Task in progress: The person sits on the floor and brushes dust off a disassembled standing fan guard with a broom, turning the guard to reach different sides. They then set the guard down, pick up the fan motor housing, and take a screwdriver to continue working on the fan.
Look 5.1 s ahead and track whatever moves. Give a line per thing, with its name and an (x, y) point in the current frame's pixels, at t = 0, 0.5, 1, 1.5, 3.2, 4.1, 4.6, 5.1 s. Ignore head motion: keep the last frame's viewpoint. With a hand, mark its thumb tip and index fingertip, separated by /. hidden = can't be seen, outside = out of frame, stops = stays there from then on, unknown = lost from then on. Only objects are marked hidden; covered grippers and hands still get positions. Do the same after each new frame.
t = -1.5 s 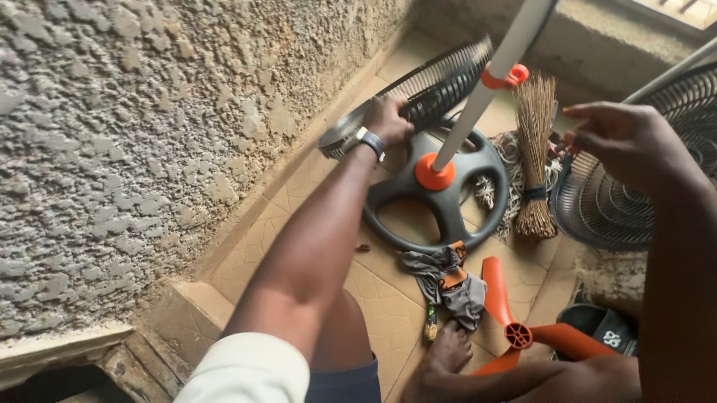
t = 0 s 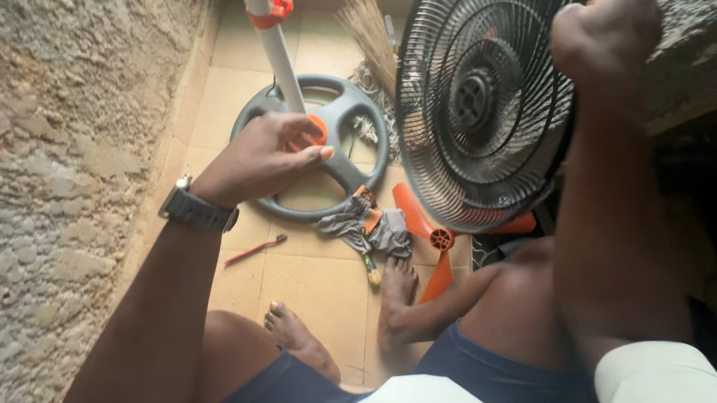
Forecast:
black round fan guard: (484, 106) (471, 51) (466, 60) (486, 49) stops
grey and orange cloth: (370, 229) (370, 229) (370, 229) (370, 229) (340, 167) (366, 231) stops
red toothbrush: (255, 250) (255, 250) (255, 250) (255, 250) hidden (270, 247) (273, 230) (285, 258)
left hand: (329, 155)/(322, 143) (331, 167)/(320, 150) (299, 177)/(285, 161) (273, 156)/(259, 140) (318, 141)/(318, 142) (245, 152)/(232, 145) (245, 150)/(224, 137) (241, 156)/(225, 139)
right hand: (586, 41)/(602, 1) outside (514, 13)/outside (410, 63)/(435, 6) (346, 166)/(319, 112) (284, 255)/(273, 250) (285, 266)/(282, 254) (291, 282)/(286, 276)

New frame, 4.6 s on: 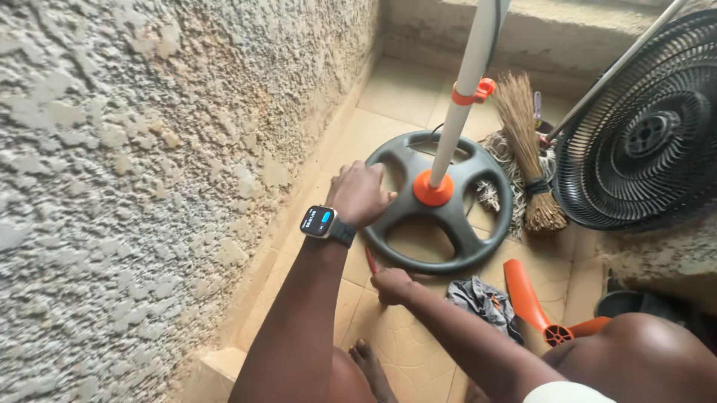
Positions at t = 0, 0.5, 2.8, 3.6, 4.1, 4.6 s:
red toothbrush: (372, 265) (375, 296) stops
left hand: (393, 195)/(377, 179) (386, 199)/(374, 180) outside unknown
right hand: (377, 306)/(376, 292) (376, 322)/(371, 314) outside unknown

